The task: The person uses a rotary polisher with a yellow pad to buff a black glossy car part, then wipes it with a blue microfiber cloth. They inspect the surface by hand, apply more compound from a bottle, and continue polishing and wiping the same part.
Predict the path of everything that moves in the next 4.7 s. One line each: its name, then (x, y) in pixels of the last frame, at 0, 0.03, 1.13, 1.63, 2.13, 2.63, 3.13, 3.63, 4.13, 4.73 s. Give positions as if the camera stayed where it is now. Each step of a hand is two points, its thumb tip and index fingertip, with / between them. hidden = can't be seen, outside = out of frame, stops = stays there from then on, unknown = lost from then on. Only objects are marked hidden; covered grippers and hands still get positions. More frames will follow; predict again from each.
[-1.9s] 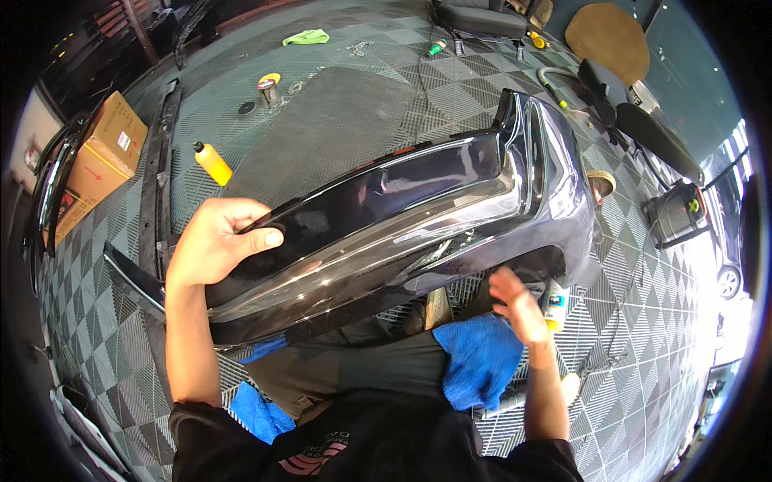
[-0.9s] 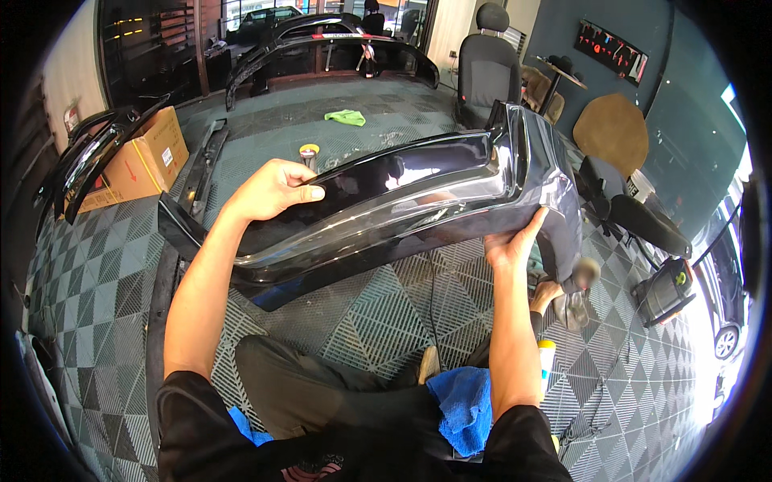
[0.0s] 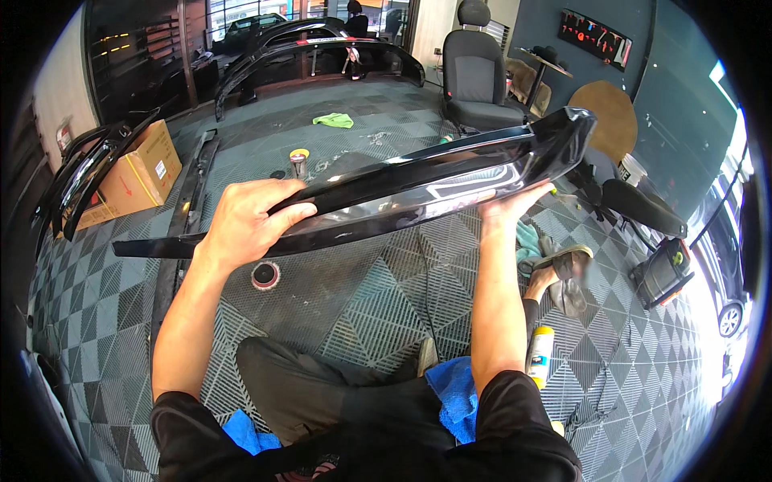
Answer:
glossy black car bumper part: (404, 195) (404, 195) (418, 205) (431, 214) (431, 211) (423, 215) (421, 224) (423, 227) stops
left hand: (311, 213)/(302, 188) (309, 213)/(300, 188) (298, 229)/(285, 199) (275, 233)/(256, 200) (268, 229)/(249, 197) (268, 229)/(251, 196) (271, 236)/(252, 199) (270, 241)/(253, 209) stops
right hand: (557, 185)/(533, 150) (559, 184)/(533, 150) (580, 198)/(559, 162) (590, 219)/(567, 181) (598, 234)/(578, 199) (595, 239)/(576, 204) unknown

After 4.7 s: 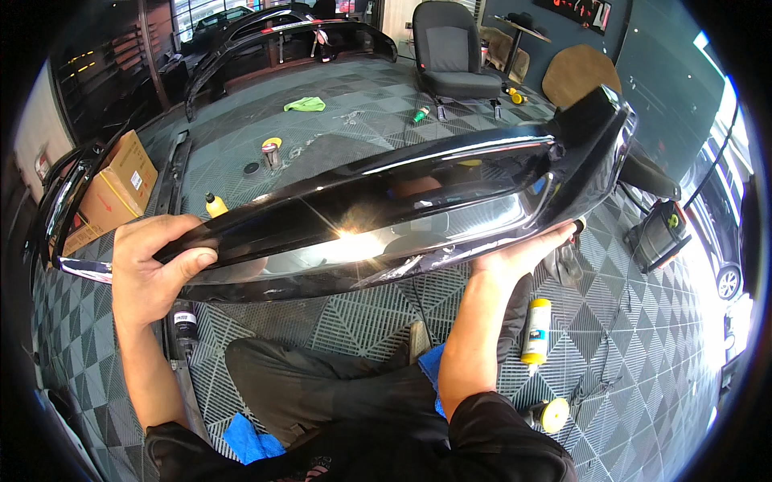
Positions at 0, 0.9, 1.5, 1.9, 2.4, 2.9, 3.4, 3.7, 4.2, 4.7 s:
glossy black car bumper part: (386, 219) (372, 219) (400, 245) (399, 255) (350, 319) (347, 323) (339, 307) (307, 266) (283, 232) (290, 215)
left hand: (217, 258)/(197, 227) (196, 242)/(190, 222) (208, 266)/(208, 255) (228, 287)/(228, 282) (266, 316)/(266, 311) (276, 307)/(278, 320) (267, 313)/(264, 320) (247, 291)/(248, 298) (250, 245)/(255, 254) (255, 238)/(258, 246)
right hand: (576, 224)/(554, 191) (534, 223)/(493, 193) (458, 256)/(437, 242) (442, 271)/(428, 266) (449, 310)/(424, 319) (454, 314)/(430, 322) (426, 289)/(418, 305) (392, 225)/(381, 238) (350, 161)/(342, 179) (344, 157)/(333, 180)

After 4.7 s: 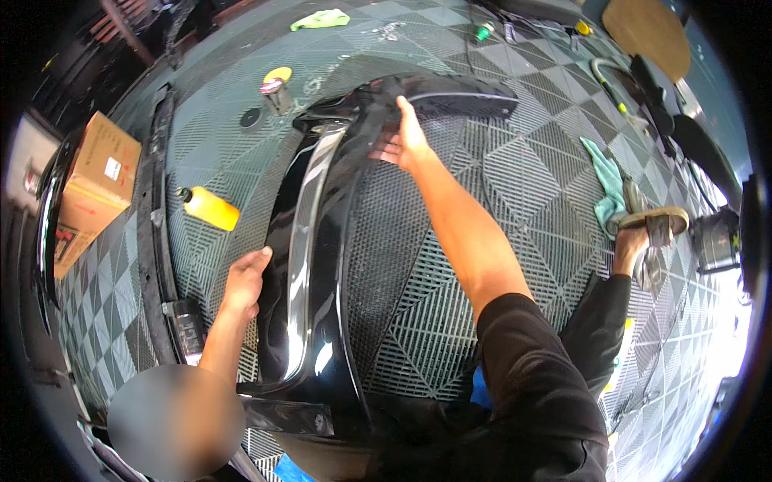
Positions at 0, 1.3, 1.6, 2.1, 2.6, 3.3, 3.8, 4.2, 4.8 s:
glossy black car bumper part: (320, 217) (470, 345) (467, 334) stops
rotary polisher with yellow pad: (596, 450) (596, 450) (596, 450) (596, 450) (596, 450) (581, 451) (619, 449) outside (473, 416)
black compound bottle with purple label: (189, 337) (189, 337) (189, 337) (189, 337) (189, 337) (197, 324) (118, 314) (151, 379) hidden
left hand: (266, 248)/(274, 254) (247, 224)/(258, 230) (228, 233)/(232, 242) (239, 238)/(242, 233) (155, 307)/(163, 321) (212, 343)/(183, 334) (97, 312)/(123, 303) (115, 430)/(145, 306) unknown
right hand: (400, 95)/(379, 127) (655, 361)/(647, 363) (626, 429)/(624, 433) (617, 458)/(629, 447) (592, 414)/(606, 409) (590, 428)/(570, 431) (613, 433)/(611, 430) (549, 417)/(562, 368) (429, 395)/(444, 351)

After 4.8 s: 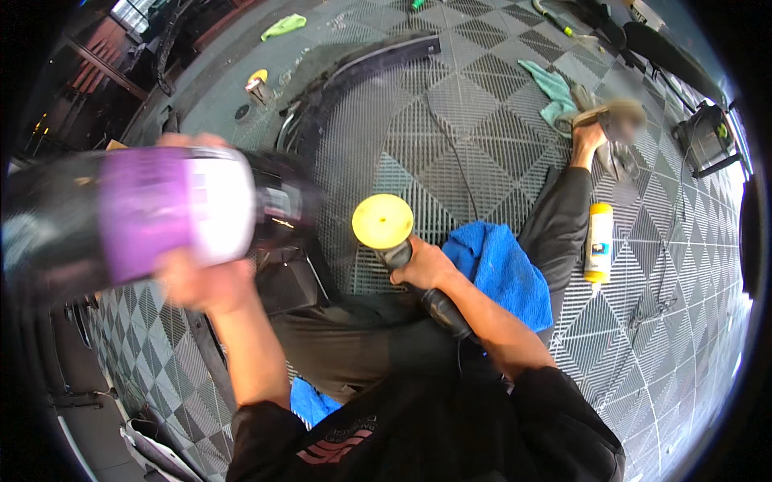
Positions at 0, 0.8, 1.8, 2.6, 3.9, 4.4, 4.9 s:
black compound bottle with purple label: (163, 217) (328, 168) (305, 205) (290, 185) (353, 150) (192, 256) (275, 378)
left hand: (161, 266)/(176, 137) (338, 177)/(320, 162) (316, 217)/(297, 198) (300, 191)/(280, 181) (370, 172)/(340, 145) (204, 260)/(173, 245) (286, 373)/(254, 382)

